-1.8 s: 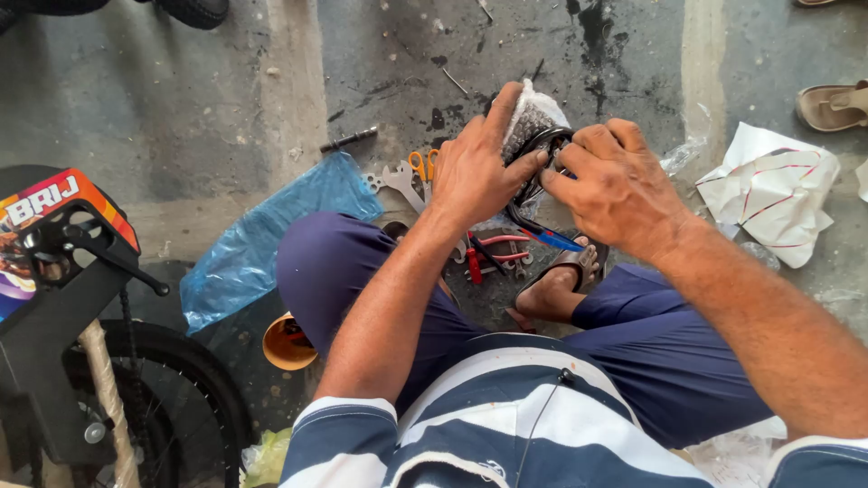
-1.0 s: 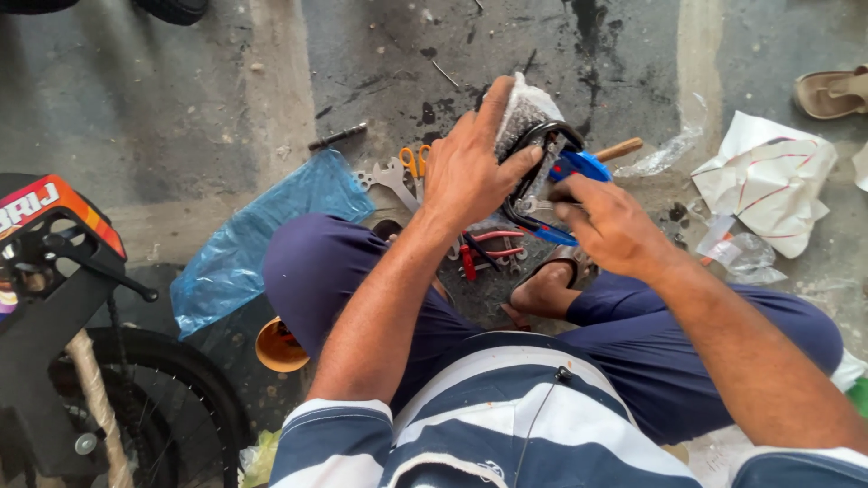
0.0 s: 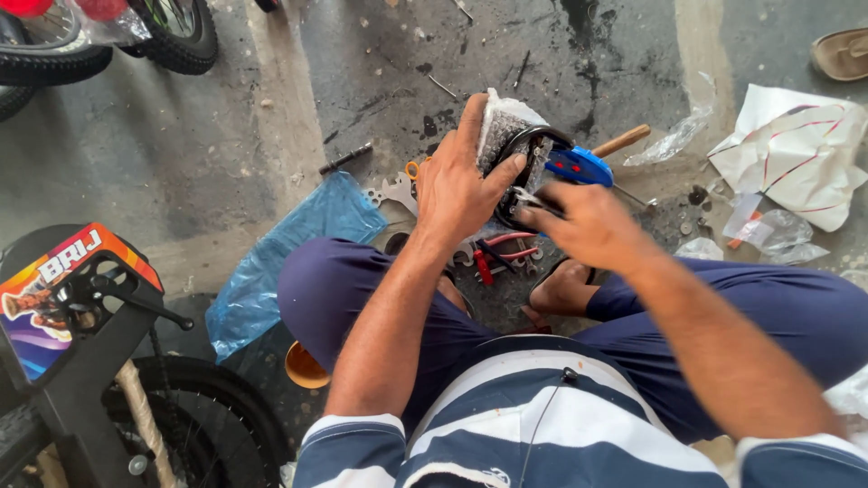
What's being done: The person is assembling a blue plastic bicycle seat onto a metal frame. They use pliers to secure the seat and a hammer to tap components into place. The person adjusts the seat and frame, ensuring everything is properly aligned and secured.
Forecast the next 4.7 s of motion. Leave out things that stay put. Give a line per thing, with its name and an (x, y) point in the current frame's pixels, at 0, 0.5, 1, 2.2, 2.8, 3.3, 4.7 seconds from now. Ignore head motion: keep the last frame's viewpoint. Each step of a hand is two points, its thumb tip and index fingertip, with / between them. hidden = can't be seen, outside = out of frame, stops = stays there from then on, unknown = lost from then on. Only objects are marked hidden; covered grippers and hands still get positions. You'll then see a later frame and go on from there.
bubble-wrapped seat with black frame and blue panels: (526, 160) (510, 155) (513, 153) (510, 158) (510, 156) (499, 152) (498, 154)
small silver wrench: (537, 202) (532, 213) (527, 225) (531, 198) (542, 233) hidden hidden
right hand: (529, 218)/(546, 215) (534, 198)/(535, 197) (530, 251)/(535, 236) (554, 188)/(553, 193) (547, 227)/(541, 221) (530, 191)/(525, 190) (527, 200)/(528, 193)

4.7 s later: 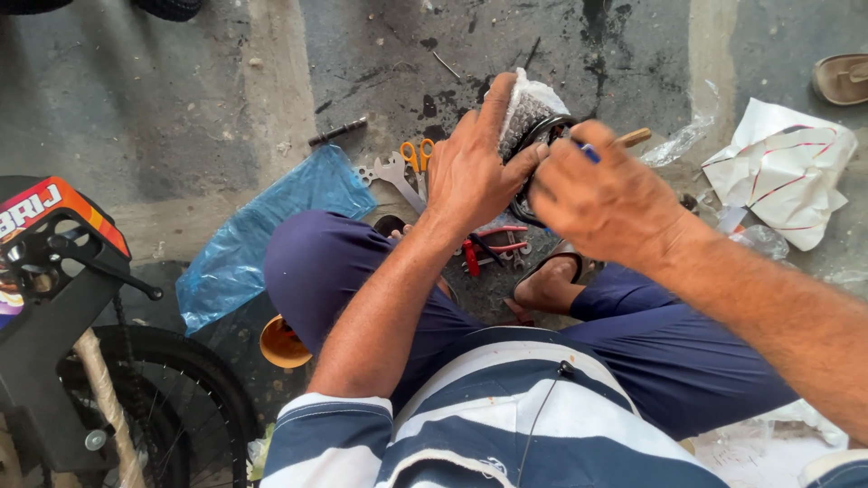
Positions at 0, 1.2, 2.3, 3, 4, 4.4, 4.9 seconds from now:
bubble-wrapped seat with black frame and blue panels: (529, 142) (534, 150) (541, 154) (545, 156) (556, 148) (551, 154) (549, 159)
small silver wrench: hidden (554, 204) (549, 207) (549, 209) (545, 245) (526, 245) (513, 253)
left hand: (540, 149)/(506, 69) (538, 149)/(504, 69) (542, 153)/(507, 71) (546, 155)/(514, 69) (556, 158)/(529, 68) (555, 159)/(521, 78) (545, 172)/(519, 82)
right hand: (555, 194)/(557, 187) (556, 210)/(559, 203) (559, 208)/(561, 205) (550, 207)/(557, 207) (545, 232)/(557, 198) (536, 226)/(540, 213) (526, 235)/(530, 221)

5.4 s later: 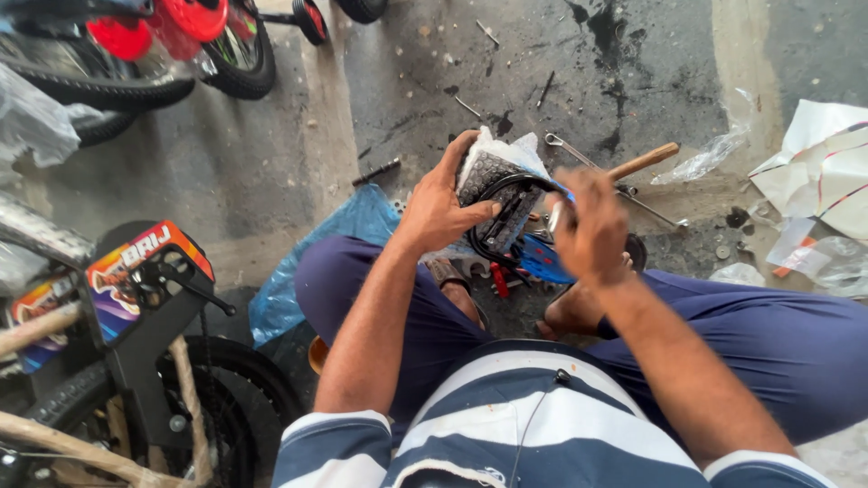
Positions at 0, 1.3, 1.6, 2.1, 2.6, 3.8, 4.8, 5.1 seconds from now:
bubble-wrapped seat with black frame and blue panels: (506, 201) (484, 196) (494, 183) (496, 186) (498, 188) (530, 185) (539, 197) (538, 196)
small silver wrench: (555, 217) (510, 224) (485, 267) (480, 273) (476, 276) (554, 205) (583, 187) (582, 192)
left hand: (497, 212)/(472, 131) (462, 205)/(456, 124) (470, 194)/(457, 113) (474, 196)/(468, 113) (478, 198)/(468, 114) (525, 204)/(508, 127) stops
right hand: (554, 193)/(562, 172) (513, 216)/(511, 206) (474, 257)/(488, 242) (473, 252)/(485, 246) (475, 257)/(484, 248) (549, 187)/(565, 185) (589, 186)/(592, 177) (589, 191)/(600, 184)

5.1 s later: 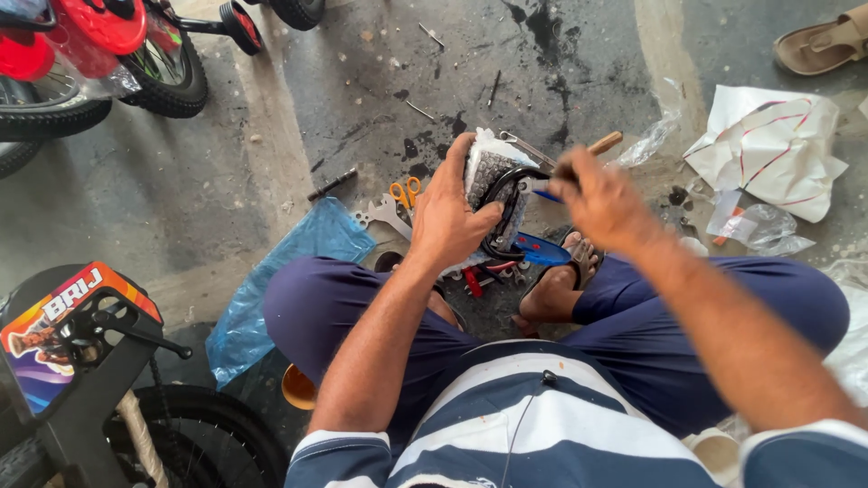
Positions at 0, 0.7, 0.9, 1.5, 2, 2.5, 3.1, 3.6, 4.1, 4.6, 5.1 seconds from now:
small silver wrench: (545, 184) (569, 170) (566, 181) (553, 206) (547, 213) (537, 215) (542, 196) (545, 208) (542, 205) (538, 196) (528, 215)
left hand: (495, 205)/(467, 129) (507, 222)/(485, 144) (511, 225)/(488, 146) (509, 221)/(485, 145) (504, 222)/(480, 144) (506, 216)/(480, 141) (501, 222)/(479, 146) (499, 218)/(474, 143) (497, 221)/(476, 146) (494, 220)/(475, 144) (495, 214)/(469, 141)
right hand: (552, 183)/(561, 174) (556, 171)/(560, 183) (567, 170)/(577, 169) (563, 201)/(565, 205) (550, 231)/(545, 229) (542, 215)/(536, 227) (555, 201)/(563, 197) (551, 213)/(554, 213) (549, 209)/(552, 210) (543, 201)/(558, 193) (535, 208)/(531, 220)

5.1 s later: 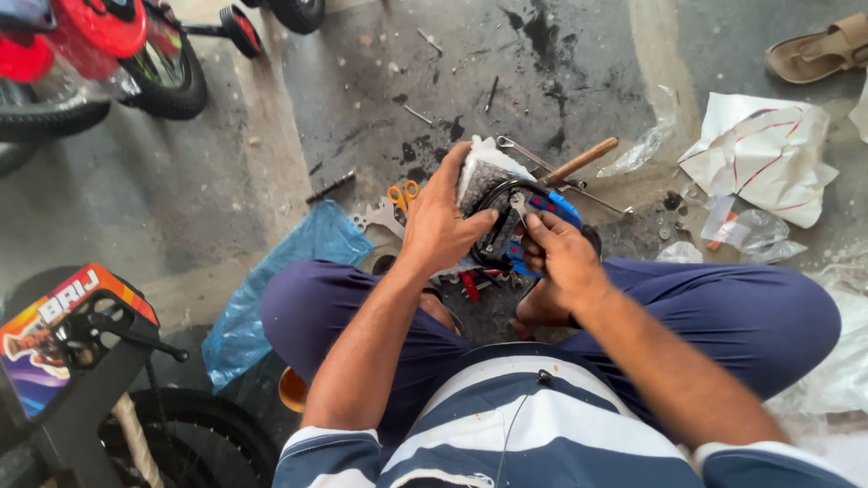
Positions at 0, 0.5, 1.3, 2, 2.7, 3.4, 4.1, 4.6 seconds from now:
small silver wrench: (525, 214) (535, 196) (530, 186) (531, 182) (533, 191) (531, 195) (529, 200) (526, 214)
right hand: (532, 207)/(527, 219) (535, 200)/(560, 194) (532, 196)/(560, 185) (540, 187)/(554, 177) (532, 190)/(554, 186) (539, 181)/(555, 183) (533, 202)/(554, 188) (513, 243)/(525, 234)

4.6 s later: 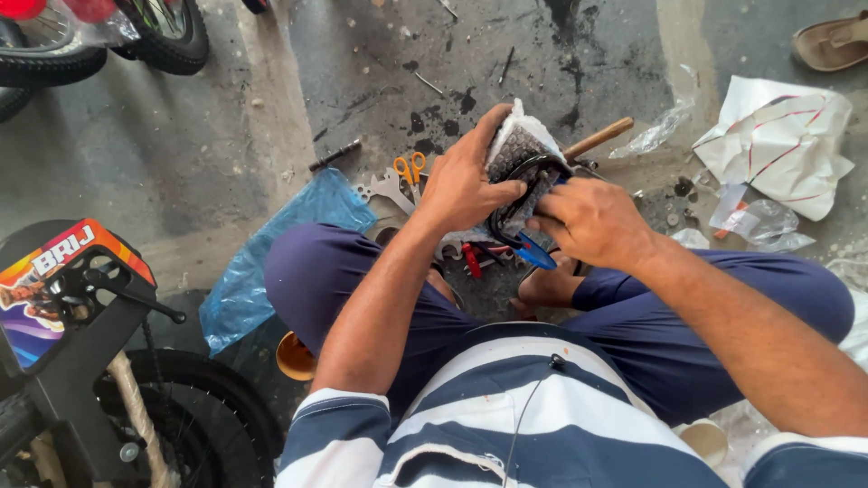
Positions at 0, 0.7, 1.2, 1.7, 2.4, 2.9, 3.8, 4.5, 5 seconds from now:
small silver wrench: (545, 197) (537, 215) (536, 222) (532, 221) (532, 221) (527, 223) (531, 222) (528, 206) (523, 206)
left hand: (518, 190)/(504, 106) (519, 179)/(493, 99) (521, 176)/(493, 96) (519, 176)/(490, 96) (517, 175)/(491, 96) (516, 173)/(488, 93) (511, 172)/(478, 93) stops
right hand: (529, 225)/(542, 217) (542, 219)/(548, 213) (535, 222)/(543, 220) (539, 218)/(537, 224) (533, 226)/(537, 228) (529, 224)/(533, 227) (530, 225)/(535, 230) (546, 205)/(559, 192) (539, 208)/(551, 196)

